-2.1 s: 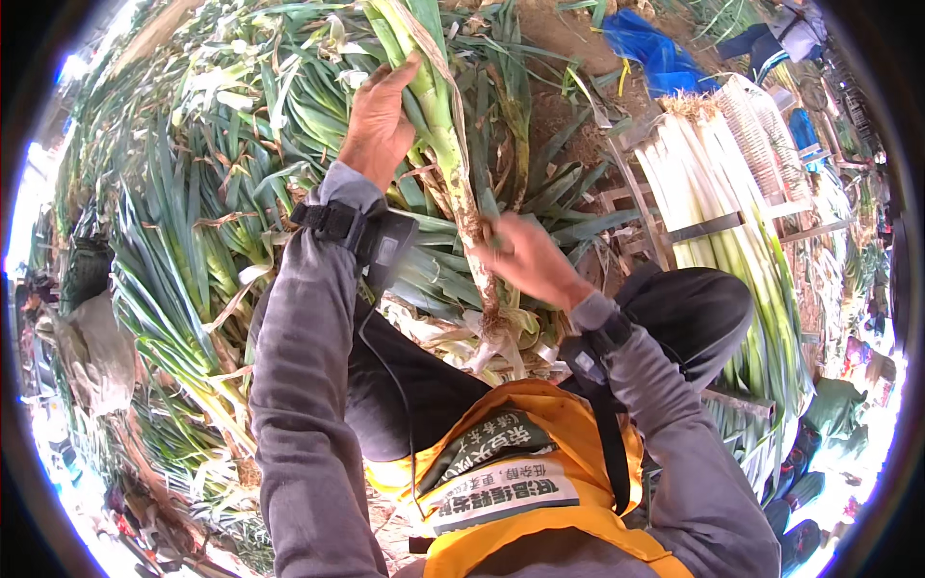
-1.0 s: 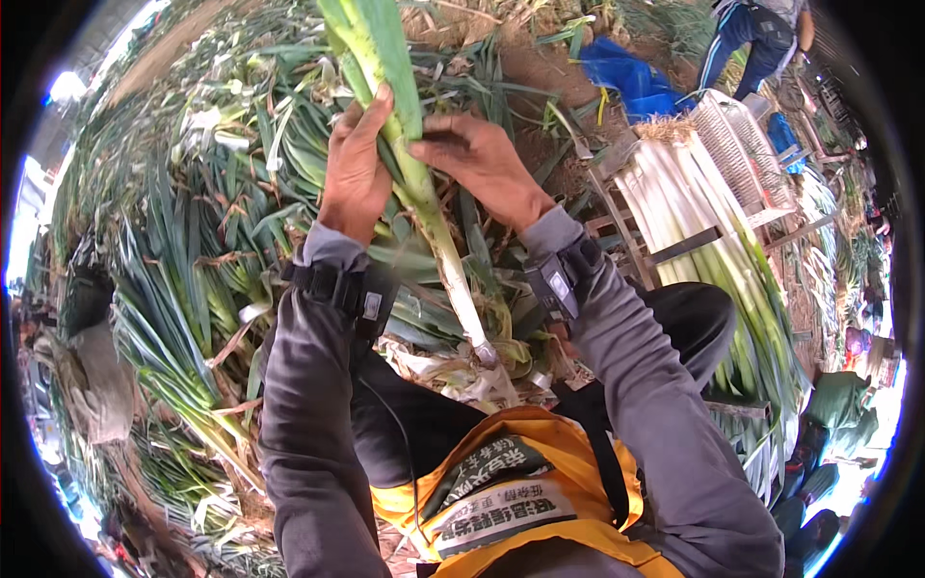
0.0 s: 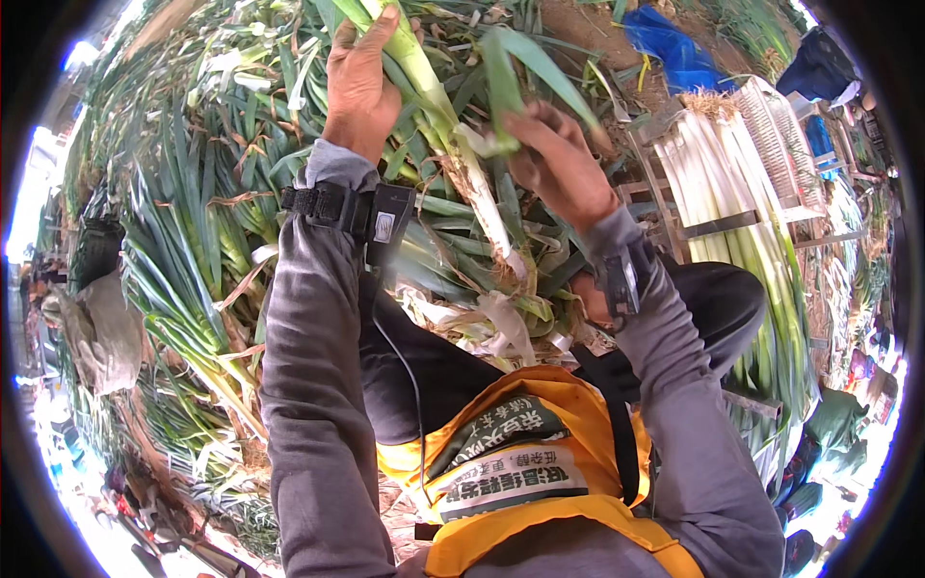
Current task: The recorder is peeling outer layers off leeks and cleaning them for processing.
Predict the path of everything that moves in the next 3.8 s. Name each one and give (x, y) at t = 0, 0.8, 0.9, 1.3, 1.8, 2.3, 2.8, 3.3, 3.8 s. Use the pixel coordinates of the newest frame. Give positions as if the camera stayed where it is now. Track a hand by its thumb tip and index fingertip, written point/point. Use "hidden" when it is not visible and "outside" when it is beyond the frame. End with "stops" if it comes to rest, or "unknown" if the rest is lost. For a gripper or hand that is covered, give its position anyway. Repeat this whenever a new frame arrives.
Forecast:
long leek with white stalk and green leaves: (437, 113) (435, 96) (453, 95) (451, 132) (443, 138) (336, 123) (377, 124) (433, 138) (350, 120)
left hand: (395, 15)/(385, 6) (390, 38)/(385, 17) (396, 34)/(393, 17) (406, 43)/(403, 36) (393, 38)/(389, 24) (254, 59)/(265, 54) (332, 38)/(346, 36) (415, 32)/(422, 29) (311, 48)/(287, 53)
right hand: (521, 121)/(515, 119) (434, 129)/(444, 85) (446, 119)/(458, 82) (448, 106)/(452, 95) (454, 137)/(466, 119) (493, 205)/(502, 197) (471, 125)/(472, 113) (426, 76)/(434, 74) (533, 194)/(527, 186)

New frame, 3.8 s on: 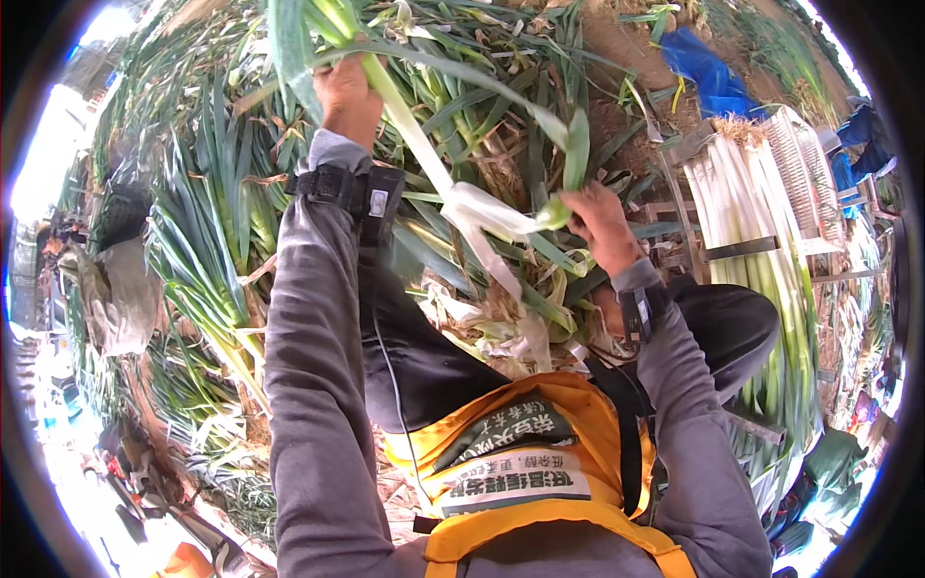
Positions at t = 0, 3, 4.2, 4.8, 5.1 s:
long leek with white stalk and green leaves: (397, 113) (349, 130) (472, 88) (394, 96) (445, 95)
left hand: (366, 40)/(341, 42) (261, 110)/(270, 105) (453, 53)/(467, 63) (304, 61)/(324, 56) (343, 57)/(364, 45)
right hand: (567, 202)/(561, 193) (610, 303)/(594, 320) (478, 9)/(477, 17) (581, 156)/(583, 157) (512, 131)/(484, 151)

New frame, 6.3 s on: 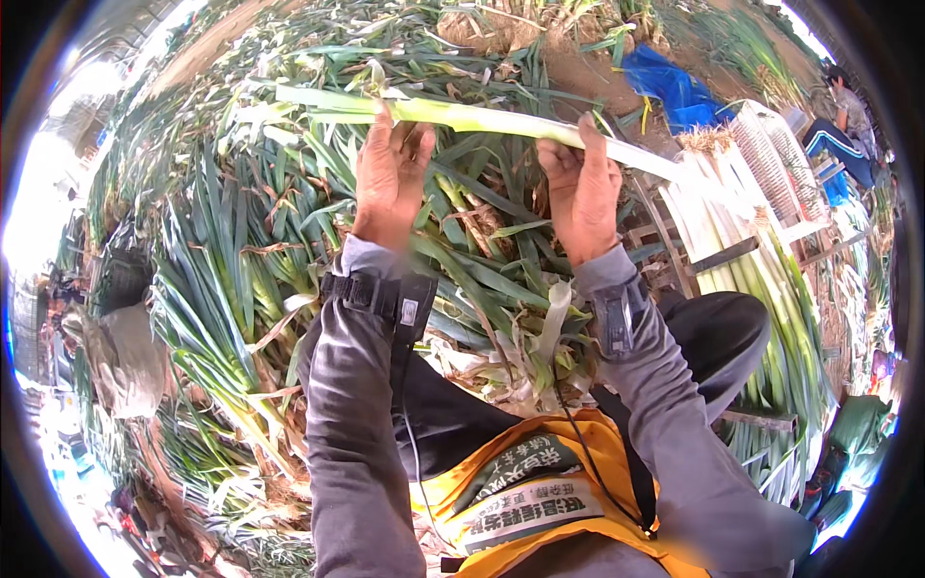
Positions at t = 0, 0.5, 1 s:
long leek with white stalk and green leaves: (491, 121) (622, 146) (656, 143)
left hand: (378, 109)/(403, 107) (412, 123)/(430, 127) (503, 142)/(495, 138)
right hand: (596, 126)/(576, 128) (578, 132)/(563, 138) (631, 140)/(625, 155)

